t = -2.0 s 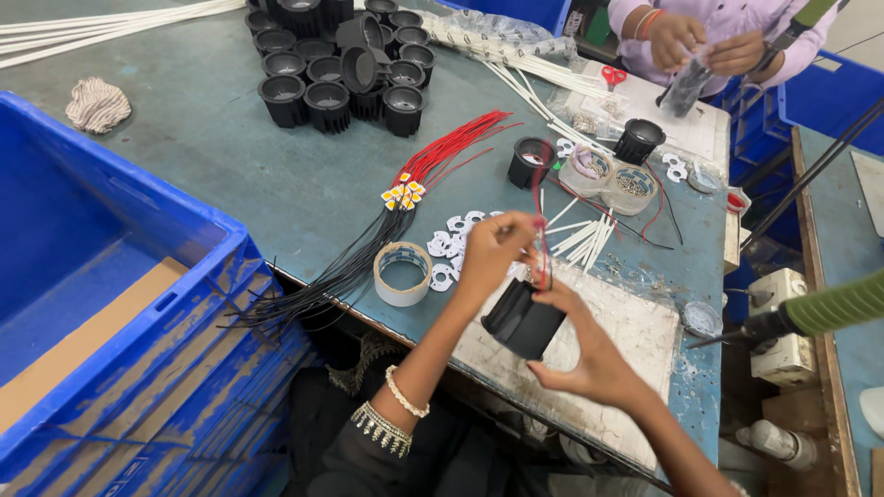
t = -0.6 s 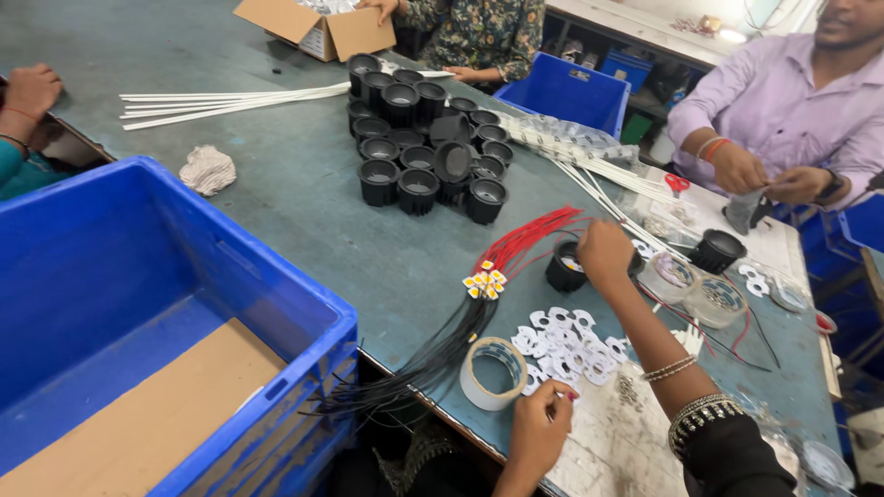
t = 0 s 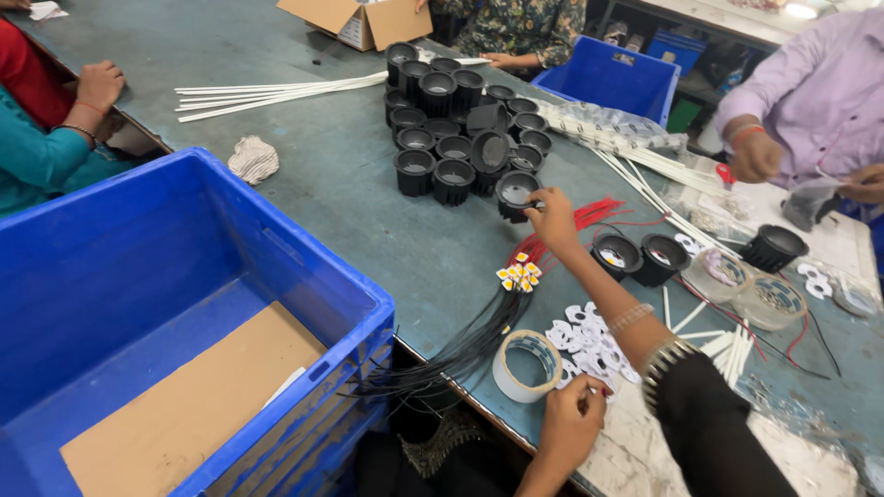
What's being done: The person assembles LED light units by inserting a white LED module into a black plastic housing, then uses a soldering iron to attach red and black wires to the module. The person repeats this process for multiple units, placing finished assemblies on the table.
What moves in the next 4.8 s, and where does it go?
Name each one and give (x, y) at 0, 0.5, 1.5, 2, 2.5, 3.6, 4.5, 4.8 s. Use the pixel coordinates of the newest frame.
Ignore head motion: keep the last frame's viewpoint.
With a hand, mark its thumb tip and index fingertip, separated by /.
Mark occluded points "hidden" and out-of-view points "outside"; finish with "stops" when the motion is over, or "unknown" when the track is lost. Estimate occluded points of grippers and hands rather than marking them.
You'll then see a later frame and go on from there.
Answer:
black plastic housing: (518, 196) (693, 454) outside stops
LED chip with red and black wires: hidden hidden hidden hidden (864, 242) outside stops
left hand: (601, 394)/(608, 398) (624, 412)/(633, 414) (620, 277)/(603, 264) (626, 243)/(610, 231) (876, 249)/(833, 235) outside outside outside
right hand: (517, 201)/(521, 188) outside/(743, 472) outside/(785, 485) outside/(776, 494) outside outside outside outside

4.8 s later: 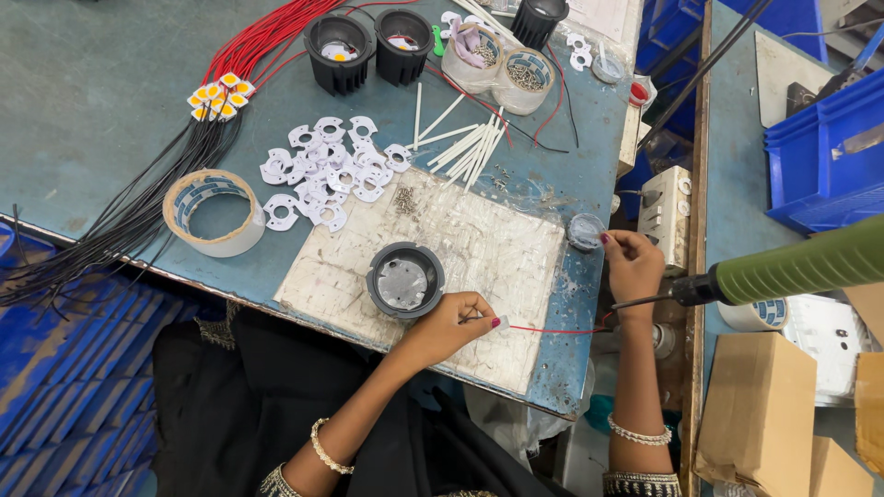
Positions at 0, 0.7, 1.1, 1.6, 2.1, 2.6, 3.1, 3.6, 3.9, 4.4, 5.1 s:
small paste applicator stick: (599, 240) (603, 247) (591, 275) (576, 312) (540, 316) (512, 315) (504, 319) (510, 324) (516, 321) (553, 306) (597, 248)
left hand: (495, 325)/(489, 327) (493, 321)/(491, 324) (490, 319)/(489, 320) (491, 322)/(487, 326) (493, 319)/(488, 326) (491, 308)/(486, 314) (491, 307)/(487, 315) (491, 306)/(491, 317) (490, 307)/(492, 316) (493, 311)/(489, 321) (492, 318)/(489, 324)
right hand: (606, 236)/(605, 236) (619, 252)/(616, 248) (638, 265)/(641, 266) (600, 311)/(592, 308) (547, 313)/(542, 311) (531, 326)/(533, 316) (509, 344)/(511, 335) (523, 347)/(525, 340) (534, 342)/(537, 338) (574, 317)/(570, 311) (613, 290)/(611, 276)

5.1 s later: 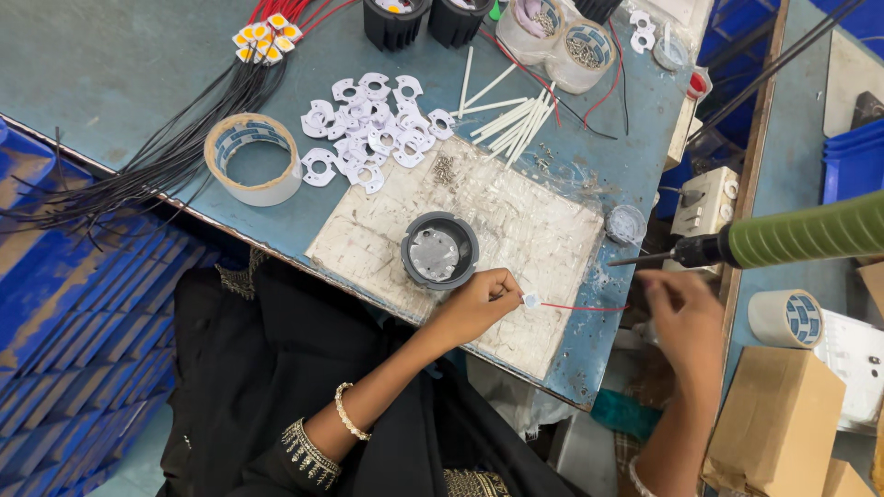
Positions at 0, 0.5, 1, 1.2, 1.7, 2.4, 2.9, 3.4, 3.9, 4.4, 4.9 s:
black plastic housing: (439, 251) (439, 251) (439, 251) (439, 251) (439, 251) (437, 260) (441, 265) (444, 265) (446, 267) (445, 268) (447, 284)
LED chip with red and black wires: (530, 300) (509, 316) (429, 245) (433, 241) (427, 238) (427, 254) (428, 262) (429, 263) (434, 266) (435, 266) (436, 281)
white plastic LED holder: hidden hidden hidden hidden hidden hidden hidden hidden (425, 127) (437, 265) (436, 283)
left hand: (519, 299)/(514, 304) (491, 319)/(489, 313) (398, 249)/(389, 244) (401, 244)/(393, 236) (394, 263)/(401, 247) (434, 297)/(417, 220) (434, 305)/(418, 227) (437, 307)/(422, 230) (440, 309)/(425, 232) (439, 308)/(426, 235) (420, 339)/(391, 279)
right hand: (647, 285)/(646, 271) (540, 330)/(515, 309) (485, 284)/(441, 247) (487, 284)/(440, 247) (466, 266)/(431, 247) (459, 295)/(429, 262) (395, 160)/(395, 123) (382, 155)/(400, 128) (445, 140)/(446, 131) (452, 256)/(449, 247) (465, 252)/(447, 246)

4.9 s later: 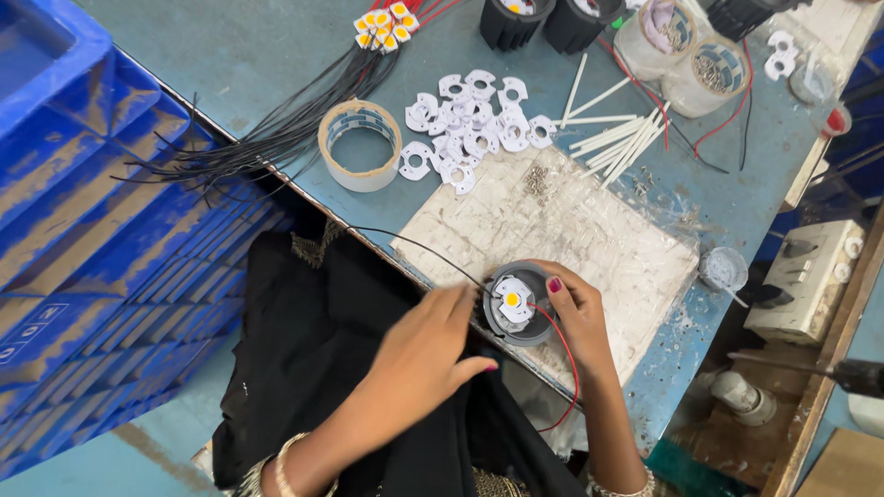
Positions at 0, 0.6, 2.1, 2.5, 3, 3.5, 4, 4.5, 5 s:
white plastic LED holder: (512, 301) (519, 317) (517, 317) (516, 318) (517, 318) (513, 314) (515, 313) (521, 317) (522, 317)
left hand: (496, 360)/(476, 295) (516, 301)/(527, 289) (514, 299)/(532, 291) (512, 297)/(532, 294) (514, 299)/(534, 290) (509, 297)/(526, 302) (516, 303)/(536, 297) (507, 316)/(536, 288) (502, 317)/(531, 286)
right hand: (550, 277)/(529, 265) (586, 267)/(545, 264) (562, 272)/(539, 268) (557, 274)/(538, 275) (558, 276)/(539, 275) (559, 278)/(539, 278) (486, 346)/(546, 276) (524, 352)/(522, 268) (533, 350)/(511, 278)

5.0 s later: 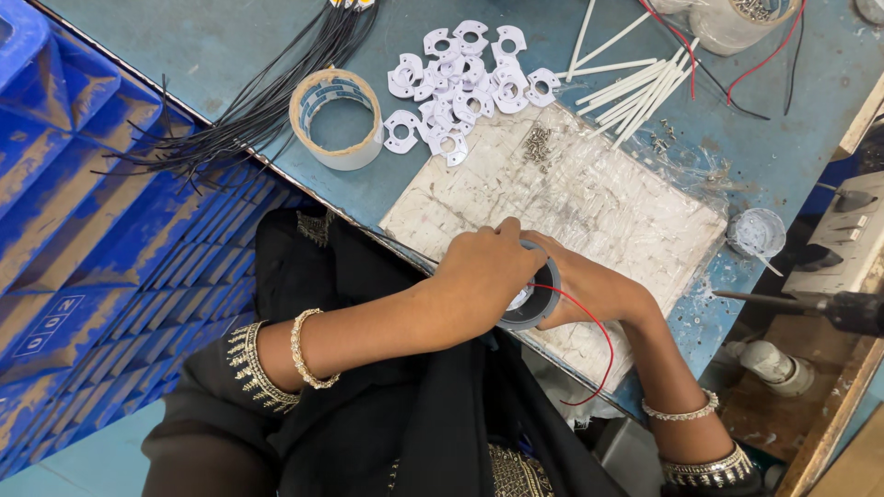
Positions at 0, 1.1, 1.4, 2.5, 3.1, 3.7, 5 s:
green electric screwdriver: (862, 312) (862, 312) (862, 312) (862, 312) (862, 312) (862, 312) outside
left hand: (496, 296)/(526, 262) (505, 287)/(534, 267) (505, 281)/(536, 268) (511, 287)/(527, 277) (499, 284)/(525, 274) (487, 285)/(518, 268) (492, 285)/(522, 270)
right hand: (531, 329)/(508, 252) (537, 324)/(509, 252) (571, 211)/(554, 192) (569, 217)/(569, 202) (554, 193)/(562, 190) (672, 306)/(670, 292) (736, 371)/(749, 332)

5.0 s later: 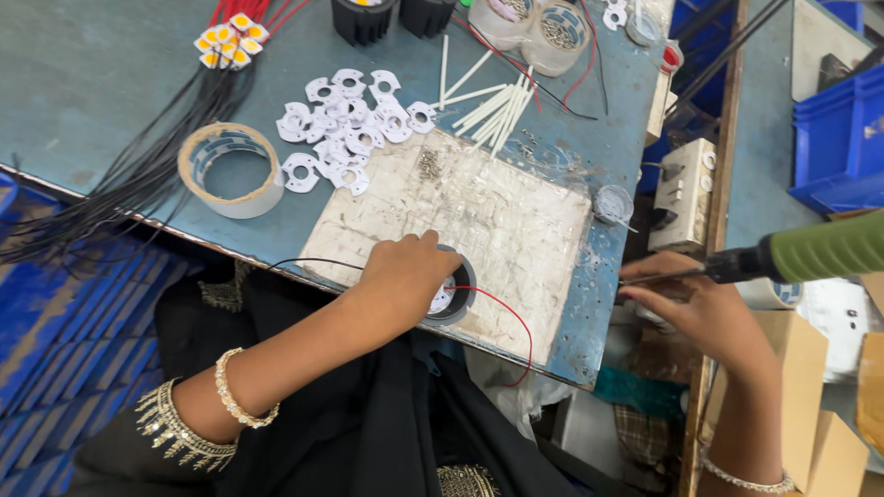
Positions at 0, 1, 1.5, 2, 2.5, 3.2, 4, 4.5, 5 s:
green electric screwdriver: (823, 250) (632, 248) (565, 246) (532, 236) (514, 238) (471, 278) (722, 285) (743, 303) (782, 298)
left hand: (425, 285)/(448, 266) (446, 285)/(456, 268) (447, 286)/(451, 270) (451, 288)/(451, 272) (449, 289)/(452, 271) (453, 282)/(453, 268) (444, 182)/(433, 173) (431, 171)/(422, 162) (437, 160)/(434, 153)
right hand: (631, 302)/(631, 270) (829, 281)/(702, 196) (794, 296)/(636, 227) (764, 285)/(610, 221) (759, 348)/(606, 227) (696, 338)/(586, 215) (846, 264)/(783, 273) (872, 295)/(726, 235) (861, 272)/(731, 211)

